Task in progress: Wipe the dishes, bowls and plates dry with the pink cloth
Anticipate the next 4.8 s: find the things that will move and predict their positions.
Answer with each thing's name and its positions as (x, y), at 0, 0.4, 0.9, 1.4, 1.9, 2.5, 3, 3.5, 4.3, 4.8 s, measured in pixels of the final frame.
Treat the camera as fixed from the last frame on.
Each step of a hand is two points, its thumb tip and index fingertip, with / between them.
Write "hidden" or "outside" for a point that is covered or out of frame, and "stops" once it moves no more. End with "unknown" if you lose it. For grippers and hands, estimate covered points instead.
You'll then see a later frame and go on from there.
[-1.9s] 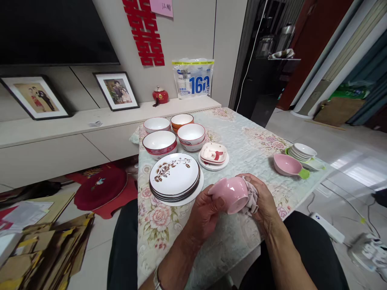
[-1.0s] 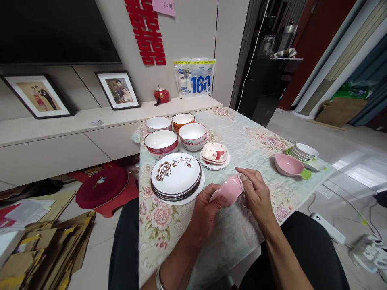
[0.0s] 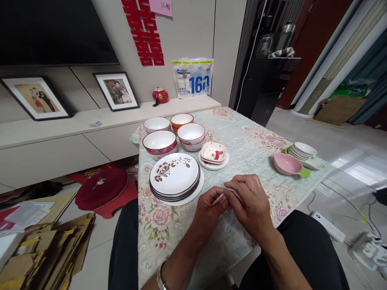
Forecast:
pink peach-shaped bowl with green handle: (223, 196) (231, 192) (236, 196) (230, 197) (225, 192) (228, 187) (225, 185) (226, 192) (224, 193) (231, 188)
pale pink cloth: (233, 193) (247, 200) (254, 192) (241, 185) (234, 187) (248, 190) (247, 189) (234, 194) (232, 194) (238, 194)
left hand: (233, 198)/(231, 201) (227, 199)/(225, 199) (230, 197)/(229, 201) (234, 200)/(229, 206) (231, 197)/(226, 203) (222, 193)/(223, 196) (221, 190)/(221, 193) (229, 195)/(226, 200) (230, 195)/(227, 202) (225, 195)/(223, 199)
right hand: (230, 188)/(226, 185) (244, 173)/(236, 176) (246, 176)/(242, 177) (238, 184)/(229, 177) (232, 190)/(225, 178) (244, 177)/(243, 177) (239, 178)/(237, 178) (235, 183)/(231, 181) (234, 185)/(231, 184) unknown

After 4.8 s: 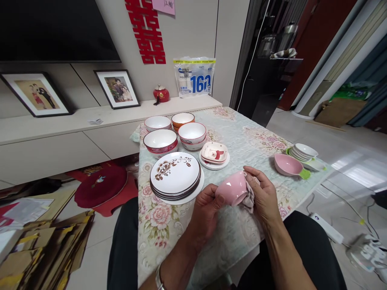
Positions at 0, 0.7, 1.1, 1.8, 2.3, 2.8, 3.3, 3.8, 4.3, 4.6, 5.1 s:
pink peach-shaped bowl with green handle: (232, 188) (232, 196) (233, 192) (224, 185) (230, 192) (234, 198) (229, 187) (232, 180) (229, 187) (230, 194) (226, 192)
pale pink cloth: (239, 194) (247, 194) (246, 198) (243, 194) (247, 200) (246, 193) (248, 203) (247, 194) (249, 199) (245, 191) (225, 190)
left hand: (226, 195)/(224, 199) (230, 199)/(226, 206) (227, 195)/(224, 202) (219, 188)/(220, 193) (228, 197)/(226, 203) (232, 201)/(228, 209) (217, 185)/(218, 188) (224, 180)/(223, 169) (217, 171)/(229, 175) (218, 172)/(239, 179) (221, 175)/(235, 177)

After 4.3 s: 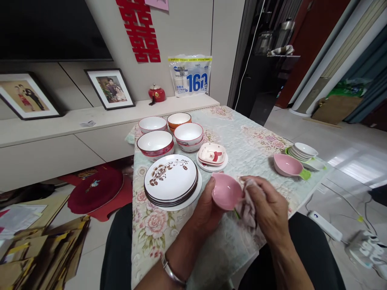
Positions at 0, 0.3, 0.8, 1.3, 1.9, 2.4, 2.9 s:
pink peach-shaped bowl with green handle: (227, 192) (229, 199) (224, 197) (227, 193) (225, 194) (223, 193) (220, 199)
pale pink cloth: (248, 205) (244, 197) (223, 195) (221, 198) (222, 194) (218, 193) (224, 183)
left hand: (214, 175)/(227, 179) (216, 176)/(238, 183) (219, 179)/(233, 181) (217, 180)/(228, 181) stops
right hand: (248, 185)/(241, 182) (253, 187)/(245, 175) (227, 199)/(218, 193) (223, 205)/(213, 190) (221, 197)/(223, 204) (221, 202)/(215, 186) (227, 186)/(224, 186)

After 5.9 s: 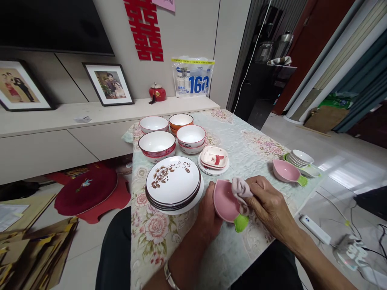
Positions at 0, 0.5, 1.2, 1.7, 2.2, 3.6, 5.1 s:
pink peach-shaped bowl with green handle: (227, 201) (231, 203) (232, 204) (229, 201) (235, 207) (228, 198) (232, 201)
pale pink cloth: (241, 192) (232, 187) (235, 187) (242, 189) (232, 190) (222, 188) hidden
left hand: (215, 179)/(229, 184) (235, 203)/(230, 179) (232, 196)/(231, 183) (231, 193)/(227, 181) (235, 195)/(232, 187) (228, 187)/(226, 176) (213, 181)/(221, 178)
right hand: (244, 192)/(237, 190) (235, 190)/(230, 189) (240, 190)/(233, 185) (241, 189)/(239, 191) (237, 191)/(227, 185) (228, 190)/(223, 192) (240, 193)/(242, 200)

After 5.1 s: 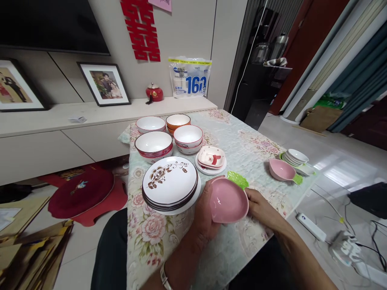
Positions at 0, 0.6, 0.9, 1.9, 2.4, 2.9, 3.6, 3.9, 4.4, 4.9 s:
pink peach-shaped bowl with green handle: (229, 201) (241, 197) (271, 171) (285, 168) stops
pale pink cloth: hidden hidden (235, 206) (235, 206) (235, 206) (235, 206) (235, 206) (235, 206) (241, 200) (245, 195)
white plate with brown flower pattern: (170, 180) (170, 180) (170, 180) (170, 180) (170, 180) (171, 182) (176, 185) (198, 190) (239, 195) (238, 191)
left hand: (210, 181)/(218, 177) (218, 181)/(232, 184) (228, 187)/(231, 188) (232, 199)/(232, 192) (233, 194)/(233, 191) (232, 195)/(232, 196) (232, 197)/(232, 185) (221, 190)/(224, 193) (227, 195)/(229, 183) (224, 192)/(224, 179)
right hand: (237, 192)/(239, 199) (252, 181)/(255, 185) (287, 172)/(289, 174) (298, 176)/(299, 178) (209, 178)/(206, 173) (189, 179)/(190, 170) (197, 175)/(198, 175) (217, 176)/(215, 175) (259, 181)/(254, 181) (233, 203)/(230, 191)

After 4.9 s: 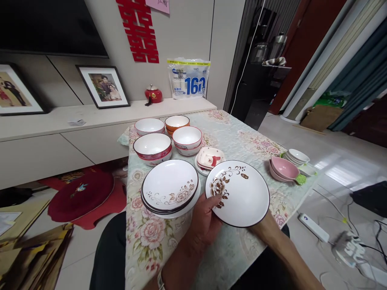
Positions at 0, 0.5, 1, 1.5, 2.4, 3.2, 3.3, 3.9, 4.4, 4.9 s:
pale pink cloth: (243, 199) (248, 192) (221, 191) (224, 190) (230, 209) (244, 196) (243, 195) (233, 211) (230, 185) (233, 209)
white plate with brown flower pattern: (238, 193) (239, 206) stops
left hand: (224, 195)/(223, 181) (235, 203)/(231, 186) (229, 218)/(231, 190) (228, 220)/(230, 186) (228, 223)/(231, 188) (228, 222)/(228, 183) (228, 222)/(228, 183) (228, 194)/(228, 184) (219, 188)/(225, 183) (214, 185)/(237, 187)
right hand: (233, 205)/(230, 193) (251, 196)/(248, 185) (225, 200)/(216, 196) (227, 190)/(221, 184) (233, 219)/(224, 217) (246, 198)/(248, 199) (244, 196)/(245, 197) (238, 223)/(228, 219) (231, 189)/(225, 184) (239, 220)/(229, 220)

